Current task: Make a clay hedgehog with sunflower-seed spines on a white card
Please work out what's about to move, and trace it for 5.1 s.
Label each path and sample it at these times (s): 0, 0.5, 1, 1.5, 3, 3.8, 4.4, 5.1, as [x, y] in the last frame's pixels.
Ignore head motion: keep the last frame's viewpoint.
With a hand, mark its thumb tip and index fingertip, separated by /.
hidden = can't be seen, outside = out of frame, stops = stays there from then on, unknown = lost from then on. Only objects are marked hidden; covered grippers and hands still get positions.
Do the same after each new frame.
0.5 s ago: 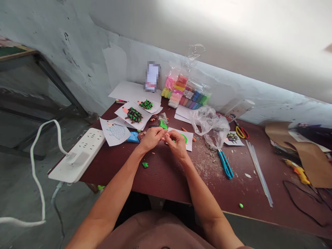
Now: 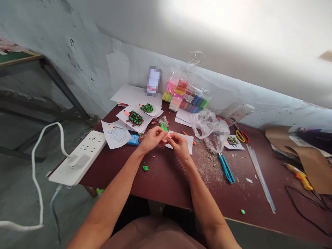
left hand: [170, 133]/[164, 135] [158, 132]/[161, 134] [162, 134]/[167, 132] [171, 136]/[172, 135] [171, 134]/[167, 133] [172, 135]/[168, 134] [172, 135]/[167, 136] [172, 134]/[168, 139]
right hand: [166, 136]/[165, 140] [171, 133]/[171, 135] [169, 134]/[169, 136] [171, 133]/[170, 142] [169, 137]/[167, 137] [167, 137]/[168, 139] [167, 137]/[167, 139] [168, 136]/[165, 132]

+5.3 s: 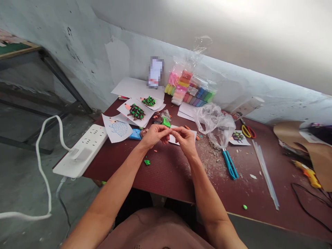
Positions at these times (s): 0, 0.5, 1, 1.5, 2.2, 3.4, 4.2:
left hand: [176, 129]/[171, 135] [177, 132]/[176, 138] [178, 133]/[177, 139] [177, 133]/[174, 136] [177, 132]/[174, 137] [176, 133]/[172, 133] [175, 135]/[172, 135]

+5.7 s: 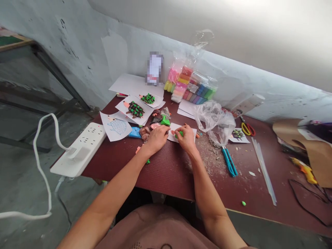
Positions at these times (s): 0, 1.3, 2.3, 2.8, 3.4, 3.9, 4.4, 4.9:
right hand: [175, 130]/[174, 133] [180, 133]/[173, 132] [180, 135]/[172, 133] [176, 136]/[170, 132] [177, 138]/[173, 135] [176, 139]/[172, 133] [176, 140]/[172, 134] [177, 137]/[172, 131]

